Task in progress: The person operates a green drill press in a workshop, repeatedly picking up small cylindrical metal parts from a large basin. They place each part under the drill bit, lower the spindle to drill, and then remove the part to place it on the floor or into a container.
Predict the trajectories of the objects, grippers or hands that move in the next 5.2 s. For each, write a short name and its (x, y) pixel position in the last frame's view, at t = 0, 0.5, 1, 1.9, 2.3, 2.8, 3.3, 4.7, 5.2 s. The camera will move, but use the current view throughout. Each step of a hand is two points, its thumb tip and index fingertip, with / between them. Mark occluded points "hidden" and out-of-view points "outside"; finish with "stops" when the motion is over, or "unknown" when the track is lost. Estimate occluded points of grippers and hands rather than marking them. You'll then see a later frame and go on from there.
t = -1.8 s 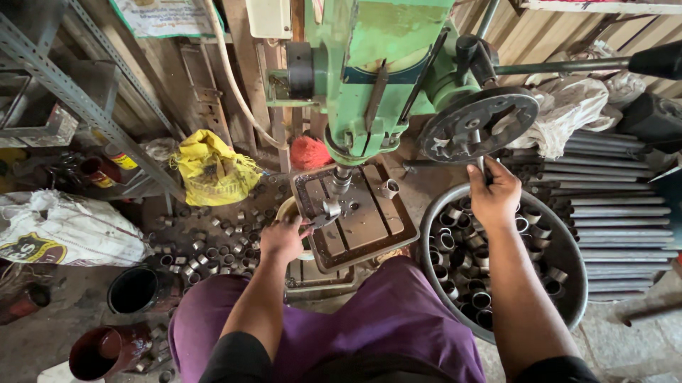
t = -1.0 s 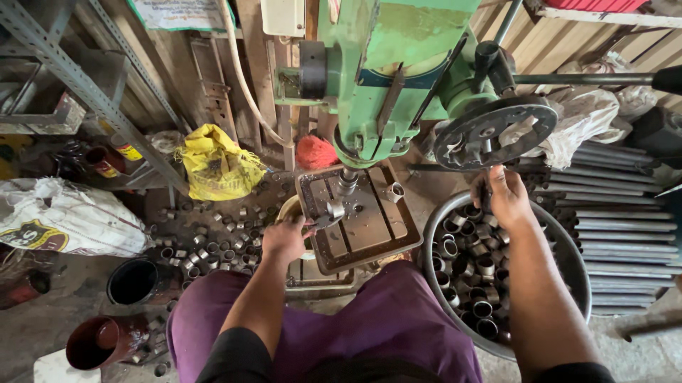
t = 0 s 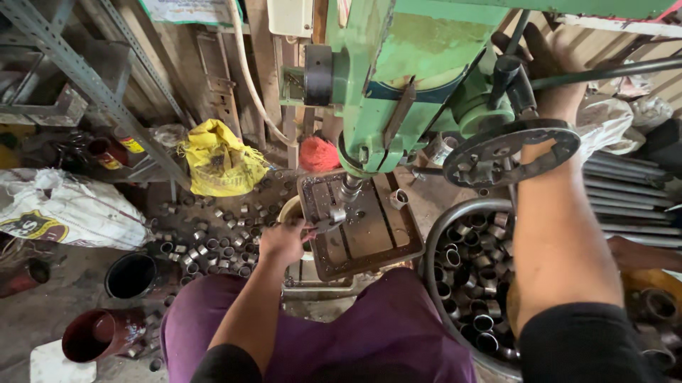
metal pliers: (321, 227) (319, 227) (319, 223) (322, 227) (324, 226) (317, 226) (258, 252) (327, 245) (343, 257)
three-spoke feed lever with black knobs: (520, 85) (517, 86) (512, 75) (514, 82) (511, 76) (507, 71) stops
black drill press handwheel: (511, 153) (507, 157) (498, 148) (504, 146) (501, 150) (499, 149) stops
left hand: (310, 235)/(302, 229) (308, 236)/(303, 228) (309, 234)/(306, 226) (315, 240)/(308, 232) (321, 238)/(311, 227) (306, 237)/(291, 220) (260, 269)/(257, 253) (304, 262)/(317, 251) (320, 276)/(333, 264)
right hand: (556, 42)/(535, 27) (545, 144)/(533, 113) (505, 193)/(510, 186) (493, 188)/(507, 177) (602, 186)/outside (556, 208)/(662, 180) (559, 246)/(639, 245) (483, 258)/(502, 242) (452, 255)/(466, 239)

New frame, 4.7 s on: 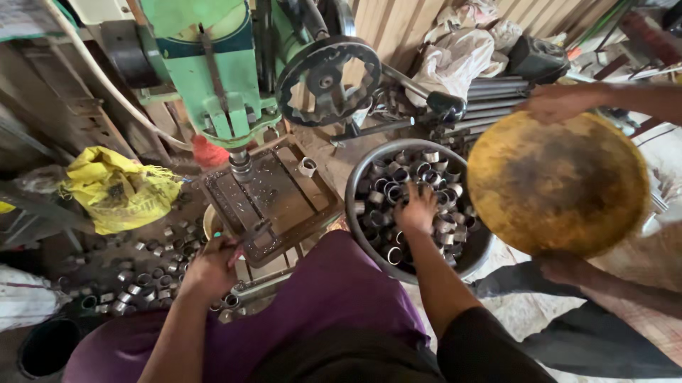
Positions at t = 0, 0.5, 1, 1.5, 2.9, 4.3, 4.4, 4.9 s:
metal pliers: (249, 237) (269, 244) (296, 257) (272, 242) (236, 224) stops
short steel sleeve: hidden (377, 197) (320, 230) (286, 223) (251, 206) stops
three-spoke feed lever with black knobs: (339, 27) (339, 27) (339, 27) (339, 27) (349, 30) (351, 32) stops
black drill press handwheel: (328, 82) (328, 82) (328, 82) (328, 82) (343, 95) (345, 95) stops
left hand: (231, 262)/(240, 247) (251, 269)/(261, 254) (279, 286)/(289, 269) (252, 273)/(253, 253) (229, 234)/(222, 228) stops
right hand: (400, 201)/(411, 181) (371, 207)/(379, 189) (326, 245)/(319, 207) (336, 214)/(342, 186) (388, 132)/(382, 117) (370, 137)/(374, 121) stops

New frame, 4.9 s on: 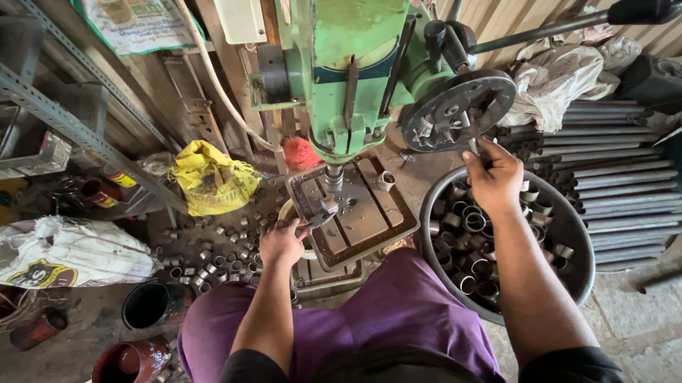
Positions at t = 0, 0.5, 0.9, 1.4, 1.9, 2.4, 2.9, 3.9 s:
left hand: (308, 230)/(300, 227) (306, 232)/(300, 224) (303, 233)/(299, 222) (305, 238)/(299, 224) (302, 241)/(296, 223) (301, 236)/(296, 223) (305, 235)/(298, 224) (301, 243)/(297, 222)
right hand: (466, 154)/(470, 141) (466, 152)/(469, 140) (466, 132)/(458, 131) (463, 18)/outside (476, 137)/(471, 132) (473, 147)/(477, 140) (463, 148)/(464, 141) (543, 176)/(618, 154)

